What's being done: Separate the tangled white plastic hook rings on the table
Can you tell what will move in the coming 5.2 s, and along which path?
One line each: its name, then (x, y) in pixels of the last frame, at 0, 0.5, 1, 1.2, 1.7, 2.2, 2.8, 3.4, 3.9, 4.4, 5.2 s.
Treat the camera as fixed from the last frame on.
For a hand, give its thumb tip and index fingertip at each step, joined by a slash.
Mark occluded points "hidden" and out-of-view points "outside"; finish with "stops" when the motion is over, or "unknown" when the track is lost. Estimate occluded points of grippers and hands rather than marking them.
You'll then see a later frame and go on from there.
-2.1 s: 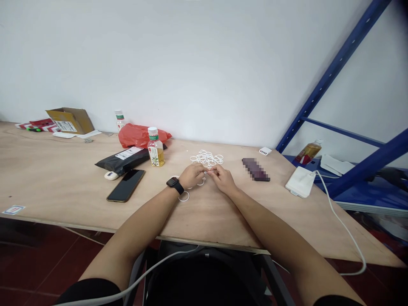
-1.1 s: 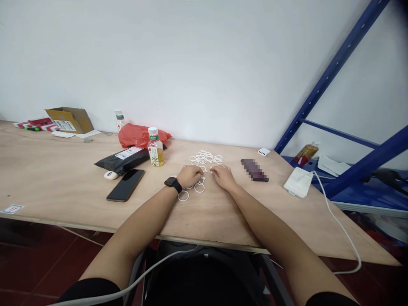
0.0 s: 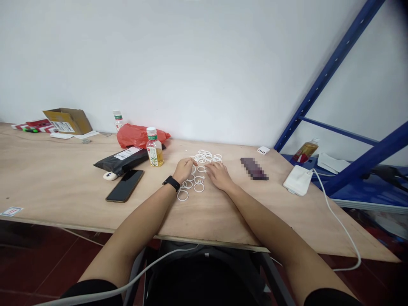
white plastic hook ring: (201, 169) (205, 169) (205, 172) (206, 174) (207, 175) (204, 177) (204, 181) hidden hidden hidden hidden
white plastic hook ring: hidden hidden hidden hidden (217, 160) (216, 162) (211, 169) (205, 171) (205, 175) (206, 175) (202, 174)
left hand: (191, 162)/(197, 166) (200, 172)/(205, 168) (207, 173)/(206, 174) (207, 171)/(206, 175) (210, 173)/(204, 179) (203, 174)/(205, 173) (205, 172)/(207, 159) (206, 171)/(203, 172) (208, 170)/(204, 172) (208, 172)/(204, 173) (204, 170)/(202, 173)
right hand: (209, 171)/(205, 166) (208, 171)/(206, 172) (209, 172)/(204, 170) (209, 172)/(204, 170) (212, 171)/(208, 172) (217, 164)/(217, 157) (211, 170)/(209, 166) (208, 170)/(204, 168) (209, 170)/(208, 169) (210, 172)/(208, 170) (223, 169)/(219, 165)

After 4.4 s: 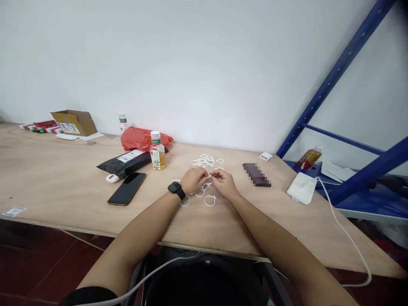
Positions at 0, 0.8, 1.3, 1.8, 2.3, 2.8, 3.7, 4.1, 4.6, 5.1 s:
white plastic hook ring: hidden (219, 171) (207, 173) (206, 175) (204, 177) (198, 203) stops
white plastic hook ring: (220, 161) (220, 161) (220, 161) (220, 161) (220, 161) (210, 179) (204, 180) (206, 176) hidden hidden
white plastic hook ring: hidden hidden hidden hidden hidden hidden hidden (212, 163) (210, 168) (205, 171)
left hand: (210, 178)/(207, 178) (206, 175)/(204, 178) (203, 171)/(206, 166) (202, 171)/(206, 169) (201, 176)/(203, 181) (207, 175)/(211, 172) (201, 173)/(204, 174) (201, 177)/(207, 173) (197, 170)/(201, 164) (204, 172)/(204, 168)
right hand: (212, 177)/(210, 175) (225, 175)/(221, 171) (211, 173)/(211, 175) (211, 171)/(210, 172) (218, 167)/(217, 163) (212, 175)/(210, 174) (205, 180)/(203, 174) (216, 169)/(210, 161) (215, 170)/(212, 170) (210, 171)/(208, 173)

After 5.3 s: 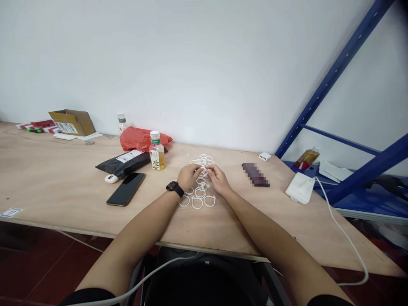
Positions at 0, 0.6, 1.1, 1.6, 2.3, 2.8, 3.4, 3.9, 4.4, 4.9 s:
white plastic hook ring: hidden hidden hidden (211, 175) (203, 172) (203, 175) (200, 175) hidden hidden hidden
white plastic hook ring: hidden hidden hidden hidden hidden hidden (188, 167) (195, 173) (201, 175) (205, 173)
left hand: (202, 168)/(203, 170) (205, 171)/(202, 176) (205, 170)/(205, 175) (203, 174)/(204, 172) (201, 169)/(203, 166) (200, 174)/(204, 172) (189, 170)/(191, 166) (196, 173)/(194, 174) (195, 177)/(198, 176) (203, 171)/(207, 170)
right hand: (208, 170)/(205, 168) (209, 172)/(204, 172) (212, 172)/(207, 166) (217, 176)/(212, 177) (208, 177)/(202, 177) (209, 179)/(203, 180) (208, 176)/(205, 170) (211, 172)/(209, 169) (208, 175)/(205, 171) (209, 172)/(205, 168)

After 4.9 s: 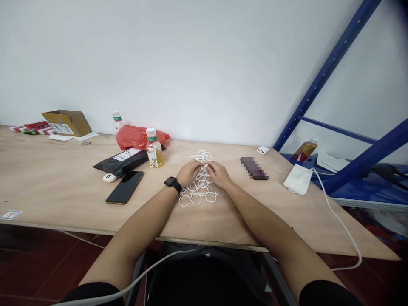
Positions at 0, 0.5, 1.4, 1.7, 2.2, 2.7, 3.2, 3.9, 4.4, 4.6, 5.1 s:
white plastic hook ring: hidden hidden (209, 158) (210, 162) (202, 168) (201, 170) (201, 172) hidden hidden hidden hidden
white plastic hook ring: hidden hidden hidden hidden hidden hidden (206, 156) (206, 161) (211, 161) (201, 164) (200, 169)
left hand: (201, 167)/(205, 166) (203, 169)/(206, 167) (199, 170)/(201, 171) (200, 170)/(201, 171) (202, 165)/(203, 162) (199, 166)/(201, 165) (196, 168)/(201, 169) (196, 169)/(199, 166) (198, 168)/(200, 164) (198, 167)/(200, 160) (196, 167)/(200, 167)
right hand: (207, 167)/(203, 164) (206, 170)/(203, 168) (212, 162)/(210, 157) (212, 165)/(212, 165) (205, 173)/(204, 173) (201, 176)/(201, 175) (210, 161)/(205, 156) (208, 163)/(208, 164) (212, 160)/(208, 157) (205, 162)/(199, 160) (201, 166)/(196, 164)

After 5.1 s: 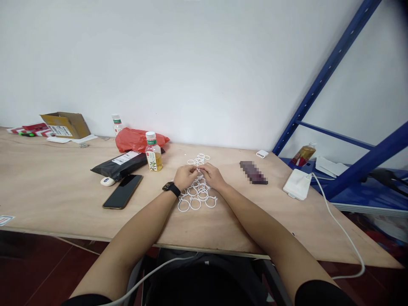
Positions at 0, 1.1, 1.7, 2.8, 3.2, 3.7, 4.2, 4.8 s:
white plastic hook ring: hidden (205, 166) (202, 164) (203, 174) (200, 175) hidden hidden hidden
white plastic hook ring: hidden hidden hidden hidden (203, 160) (198, 166) (198, 168) (197, 173)
left hand: (196, 171)/(199, 171) (197, 174)/(200, 174) (197, 171)/(200, 163) (203, 173)/(203, 174) (197, 177)/(200, 179) (193, 168)/(195, 162) (196, 167)/(199, 166) (193, 170)/(200, 170)
right hand: (201, 169)/(195, 168) (205, 170)/(202, 168) (206, 166)/(203, 164) (206, 171)/(201, 171) (203, 166)/(201, 161) (202, 166)/(200, 166) (201, 168)/(197, 168) (206, 162)/(205, 157)

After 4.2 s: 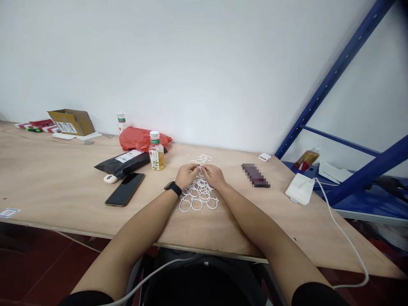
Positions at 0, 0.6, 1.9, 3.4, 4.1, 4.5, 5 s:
white plastic hook ring: hidden (207, 159) (204, 175) hidden hidden hidden hidden
white plastic hook ring: hidden hidden (194, 162) (202, 170) (204, 174) stops
left hand: (198, 168)/(201, 167) (195, 171)/(201, 171) (201, 174)/(205, 172) (198, 172)/(202, 167) (202, 171)/(203, 171) stops
right hand: (202, 169)/(199, 169) (208, 164)/(207, 159) (207, 171)/(206, 173) (206, 175)/(206, 175) (208, 172)/(203, 171) stops

